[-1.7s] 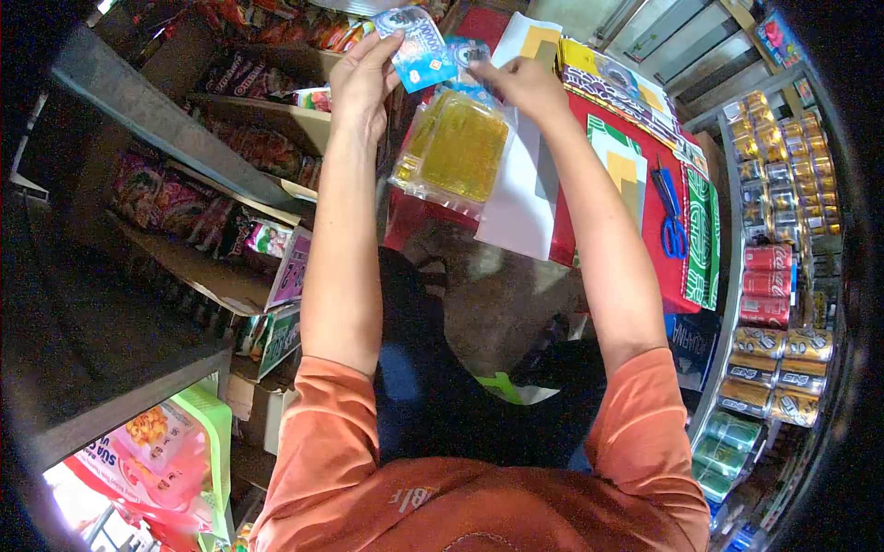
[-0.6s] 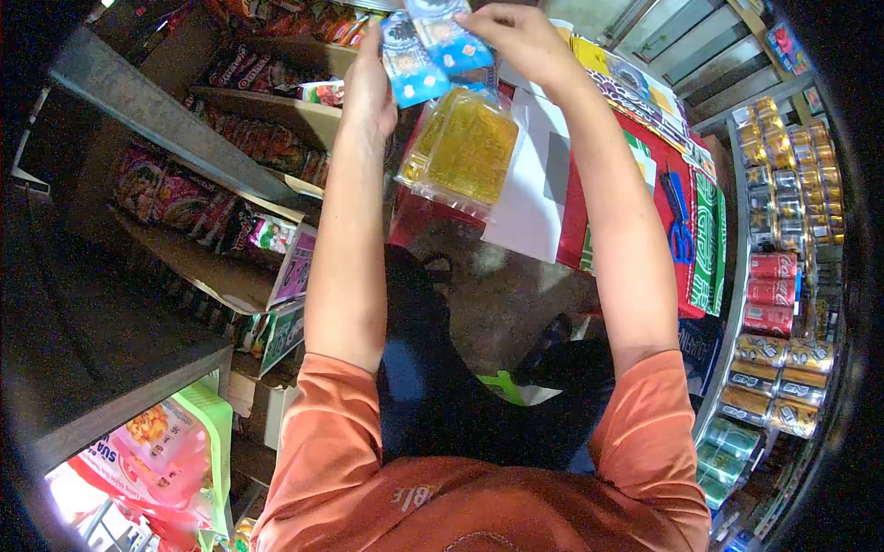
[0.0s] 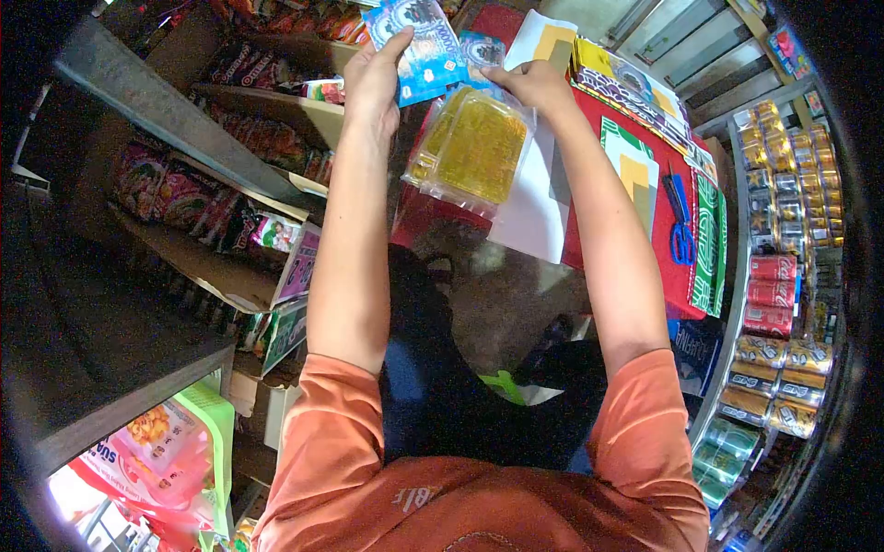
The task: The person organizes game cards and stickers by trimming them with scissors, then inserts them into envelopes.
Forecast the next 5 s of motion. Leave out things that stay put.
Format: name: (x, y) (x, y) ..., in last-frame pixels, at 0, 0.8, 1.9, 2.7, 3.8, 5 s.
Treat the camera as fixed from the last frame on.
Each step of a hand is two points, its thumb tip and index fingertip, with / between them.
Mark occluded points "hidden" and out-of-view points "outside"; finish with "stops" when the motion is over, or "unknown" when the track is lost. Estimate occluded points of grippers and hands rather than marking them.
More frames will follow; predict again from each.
bunch of blue printed paper cards: (418, 50) (414, 45) (687, 235) (677, 229) (677, 232) (637, 240)
left hand: (408, 31)/(412, 27) (402, 23)/(403, 17) (690, 231)/(690, 223) (675, 209)/(676, 226) (677, 217)/(672, 212) (623, 229)/(631, 200)
right hand: (484, 72)/(516, 91) (521, 67)/(533, 85) (695, 260)/(687, 266) (687, 246)/(681, 243) (687, 243)/(680, 247) (644, 244)/(649, 266)

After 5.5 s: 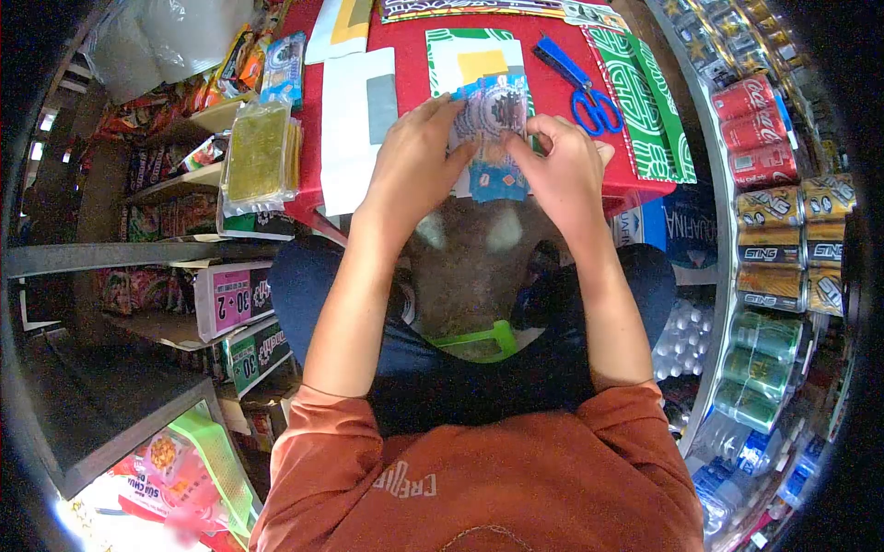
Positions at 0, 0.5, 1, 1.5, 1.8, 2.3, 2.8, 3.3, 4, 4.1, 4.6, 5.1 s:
bunch of blue printed paper cards: (495, 137) (493, 139) (493, 137) (495, 135) (495, 135) (493, 135) (491, 135) (483, 137) (482, 140) (482, 139) (481, 141) (481, 148)
left hand: (471, 141)/(456, 100) (472, 140)/(458, 99) (466, 130)/(453, 96) (451, 131)/(452, 94) (466, 132)/(450, 97) (474, 139)/(451, 97) (474, 139)/(454, 97) (470, 142)/(454, 101) (474, 137)/(455, 99) (474, 135)/(453, 96) (422, 97)/(382, 39) (288, 156)/(206, 125)
right hand: (508, 141)/(526, 137) (513, 143)/(528, 141) (509, 141)/(525, 144) (513, 138)/(528, 143) (512, 139)/(527, 142) (512, 139)/(528, 140) (517, 138)/(536, 111) (497, 152)/(496, 115) (493, 157)/(493, 122) (492, 156)/(493, 120) (491, 141)/(488, 104) (471, 156)/(465, 112)

